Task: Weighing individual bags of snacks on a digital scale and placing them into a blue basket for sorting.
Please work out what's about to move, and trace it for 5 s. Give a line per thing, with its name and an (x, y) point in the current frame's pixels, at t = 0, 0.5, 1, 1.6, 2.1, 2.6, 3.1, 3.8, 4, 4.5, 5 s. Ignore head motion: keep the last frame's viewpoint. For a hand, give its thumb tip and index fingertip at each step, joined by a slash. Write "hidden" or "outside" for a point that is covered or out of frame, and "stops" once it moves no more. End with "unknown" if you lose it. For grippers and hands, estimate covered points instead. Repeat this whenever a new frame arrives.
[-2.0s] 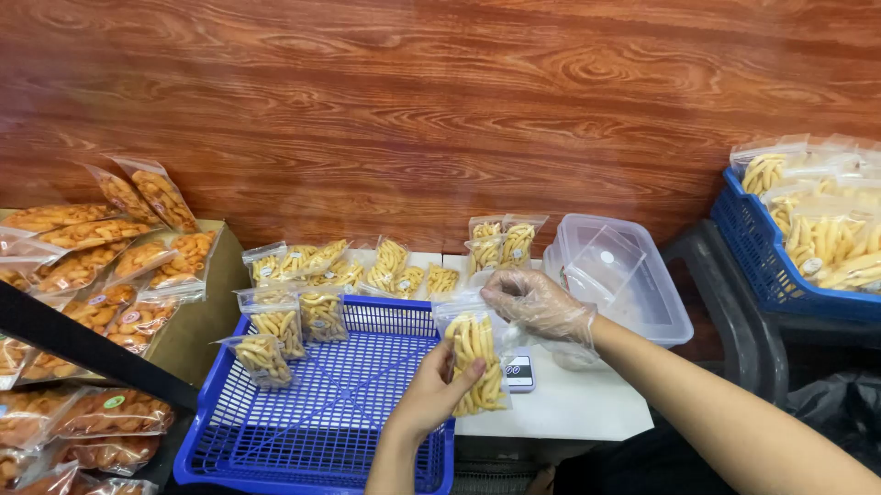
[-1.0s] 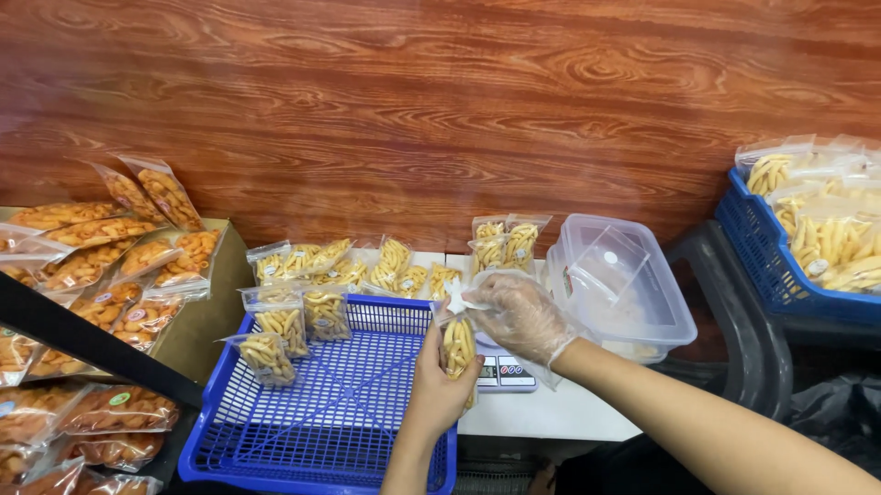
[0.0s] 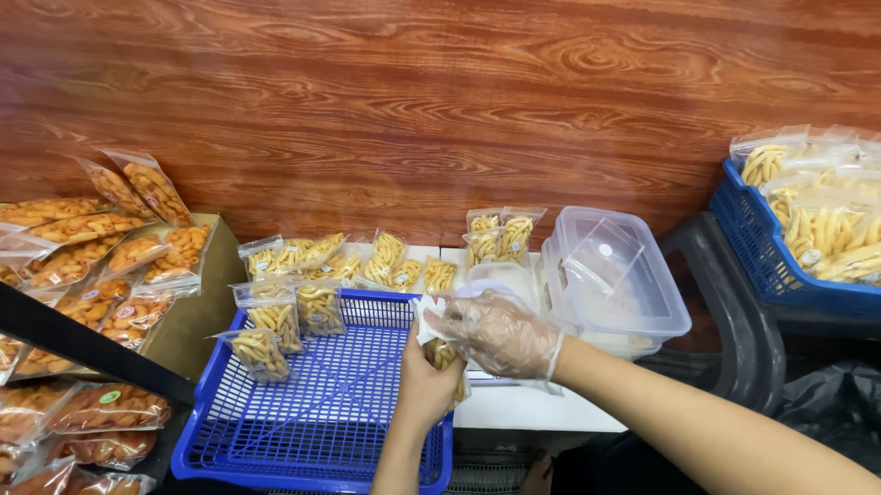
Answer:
clear zip bag of yellow snack sticks: (443, 355) (451, 350) (453, 357) (448, 356) (458, 361) stops
white tissue: (428, 319) (448, 296) (436, 312) (445, 306) (452, 305) (432, 325) (440, 320) (456, 319) (440, 324) (453, 322) (436, 332)
left hand: (469, 349)/(445, 307) (473, 351)/(458, 328) (481, 352)/(457, 316) (473, 346)/(453, 323) (483, 355)/(456, 318) (478, 357)/(452, 317) (478, 353)/(453, 319) (478, 354)/(453, 322) (479, 351)/(453, 312) (479, 351)/(454, 317) (478, 353)/(450, 308)
right hand: (459, 340)/(427, 317) (459, 313)/(439, 287) (434, 310)/(472, 329) (460, 312)/(448, 310) (461, 311)/(453, 304) (454, 333)/(434, 329) (458, 324)/(439, 321) (465, 321)/(455, 314) (458, 334)/(438, 326) (463, 322)/(450, 318) (452, 341)/(435, 331)

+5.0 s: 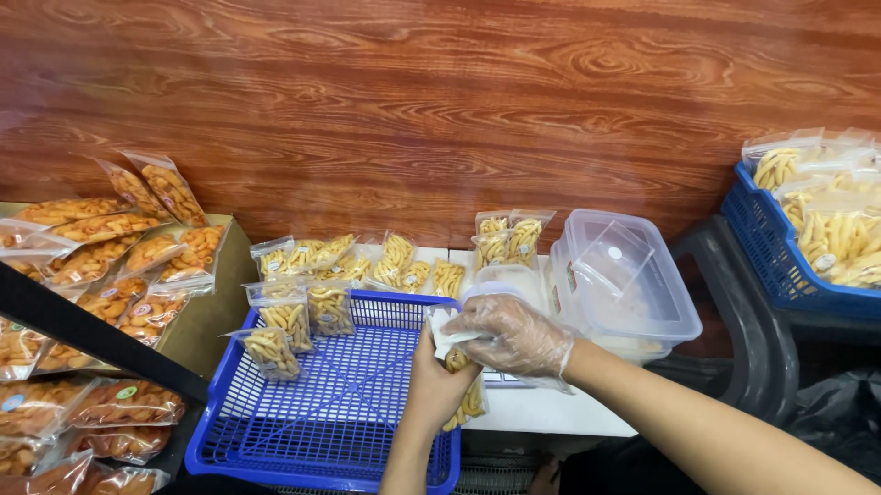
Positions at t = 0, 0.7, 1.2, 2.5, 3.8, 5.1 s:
clear zip bag of yellow snack sticks: (461, 366) (454, 356) (450, 358) (443, 334) (447, 375) (448, 373)
white tissue: (445, 333) (451, 323) (447, 326) (440, 299) (442, 322) (441, 322)
left hand: (486, 354)/(458, 309) (482, 352)/(457, 317) (479, 350)/(448, 312) (434, 322)/(413, 300) (405, 318)/(469, 343) (405, 320)/(473, 330)
right hand: (460, 341)/(443, 332) (464, 333)/(448, 324) (459, 340)/(447, 324) (452, 326)/(443, 305) (461, 339)/(440, 319) (458, 332)/(442, 328)

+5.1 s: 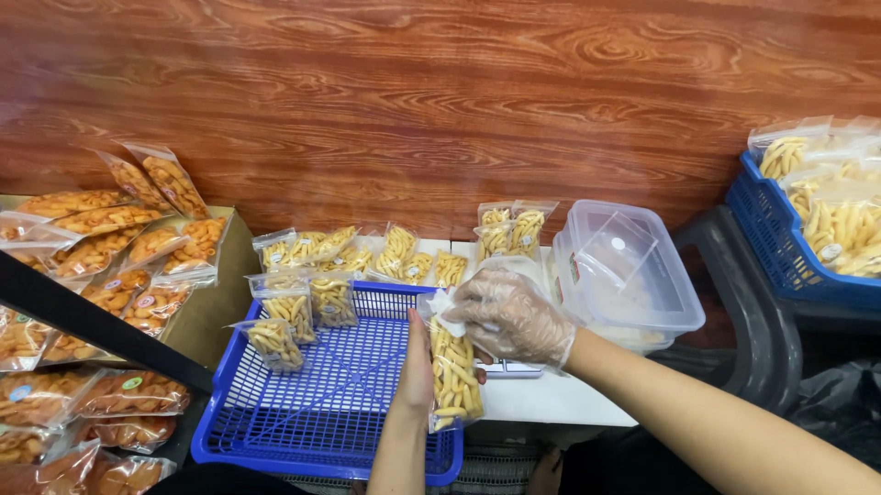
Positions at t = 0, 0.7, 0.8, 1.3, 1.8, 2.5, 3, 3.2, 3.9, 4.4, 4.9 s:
white tissue: (445, 311) (441, 319) (454, 311) (463, 312) (447, 309) (451, 295) (453, 299) (446, 309) (443, 308) stops
left hand: (409, 309)/(477, 319) (418, 310)/(480, 330) (408, 312)/(474, 330) (405, 314)/(469, 340) (411, 314)/(485, 327) (425, 312)/(488, 335) (415, 314)/(476, 338) (423, 314)/(485, 341) (426, 310)/(486, 345) (417, 312)/(438, 288) (423, 311)/(475, 342)
right hand: (462, 321)/(446, 317) (454, 328)/(435, 320) (460, 316)/(448, 307) (466, 308)/(458, 304) (459, 322)/(446, 311) (464, 308)/(451, 295) (466, 304)/(452, 300) (457, 312)/(446, 309) (456, 311)/(441, 309) (464, 310)/(453, 301) (462, 303)/(447, 302)

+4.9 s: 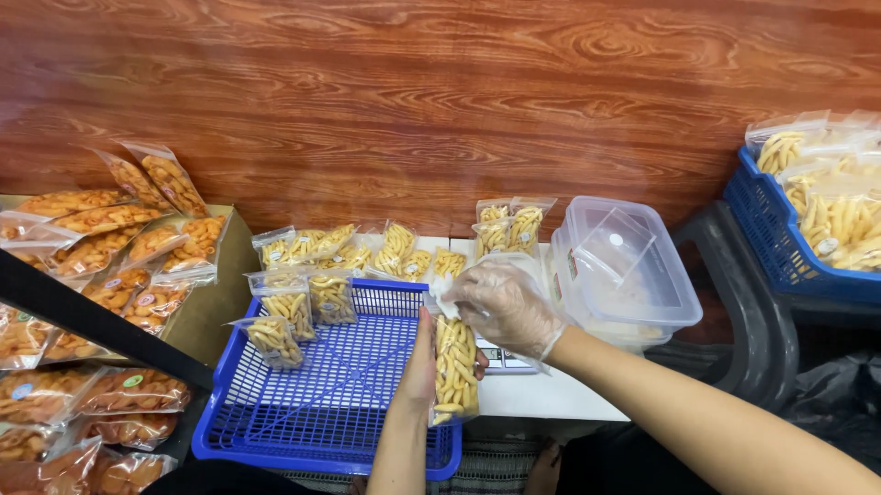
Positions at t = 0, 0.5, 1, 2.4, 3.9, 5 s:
clear zip bag of yellow snack sticks: (454, 360) (459, 364) (448, 356) (449, 344) (445, 340) (463, 341)
white tissue: (443, 298) (440, 307) (463, 288) (432, 316) (448, 318) (450, 298)
left hand: (421, 308)/(473, 338) (427, 309)/(487, 344) (414, 309)/(424, 282) (475, 337)/(452, 314) (474, 334)/(442, 311) (503, 348)/(466, 308)
right hand: (460, 300)/(445, 298) (449, 311)/(435, 306) (471, 290)/(457, 284) (443, 327)/(438, 312) (460, 321)/(454, 308) (460, 307)/(452, 298)

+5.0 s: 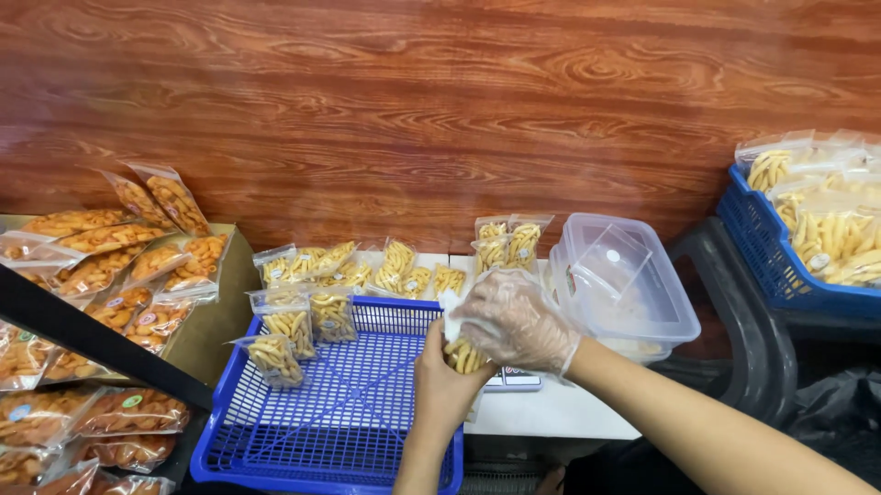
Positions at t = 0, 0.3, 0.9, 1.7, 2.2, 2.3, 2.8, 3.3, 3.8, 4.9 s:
clear zip bag of yellow snack sticks: (464, 357) (462, 358) (463, 355) (458, 357) (476, 372) (473, 366) (467, 364) stops
white tissue: (450, 315) (450, 320) (457, 305) (453, 304) (447, 317) (462, 299) (459, 316) (466, 308) (470, 302) (458, 319)
left hand: (503, 364)/(467, 324) (496, 362)/(460, 325) (505, 358)/(462, 321) (479, 350)/(443, 325) (493, 356)/(470, 326) (492, 354)/(472, 336) (489, 352)/(468, 309) (492, 360)/(471, 340) (489, 359)/(468, 332) (491, 356)/(460, 302)
right hand: (461, 324)/(453, 315) (462, 332)/(450, 319) (460, 317)/(456, 308) (461, 326)/(448, 307) (464, 327)/(449, 309) (474, 318)/(464, 298) (467, 317)/(472, 316) (468, 317)/(476, 317) (472, 316)/(482, 316) (462, 320)/(469, 318)

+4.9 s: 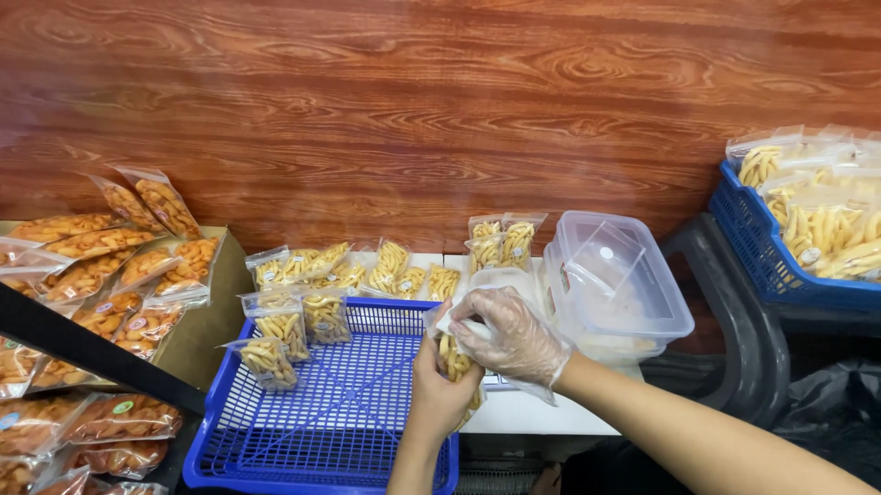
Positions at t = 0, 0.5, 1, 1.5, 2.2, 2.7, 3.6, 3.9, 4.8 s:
white tissue: (449, 320) (465, 295) (448, 322) (454, 310) (459, 310) (442, 327) (456, 304) (461, 302) (430, 325)
left hand: (484, 357)/(451, 303) (486, 362)/(463, 322) (484, 358)/(457, 314) (486, 357)/(460, 313) (485, 355)/(455, 311) (477, 359)/(454, 311) (472, 354)/(443, 306) (473, 352)/(448, 307) (482, 367)/(466, 342)
right hand: (453, 322)/(460, 319) (459, 309)/(467, 309) (448, 325)/(457, 325) (453, 318)/(462, 318) (459, 322)/(461, 322) (447, 334)/(454, 333) (452, 313)/(461, 315) (454, 312)/(465, 315) (440, 340)/(432, 323)

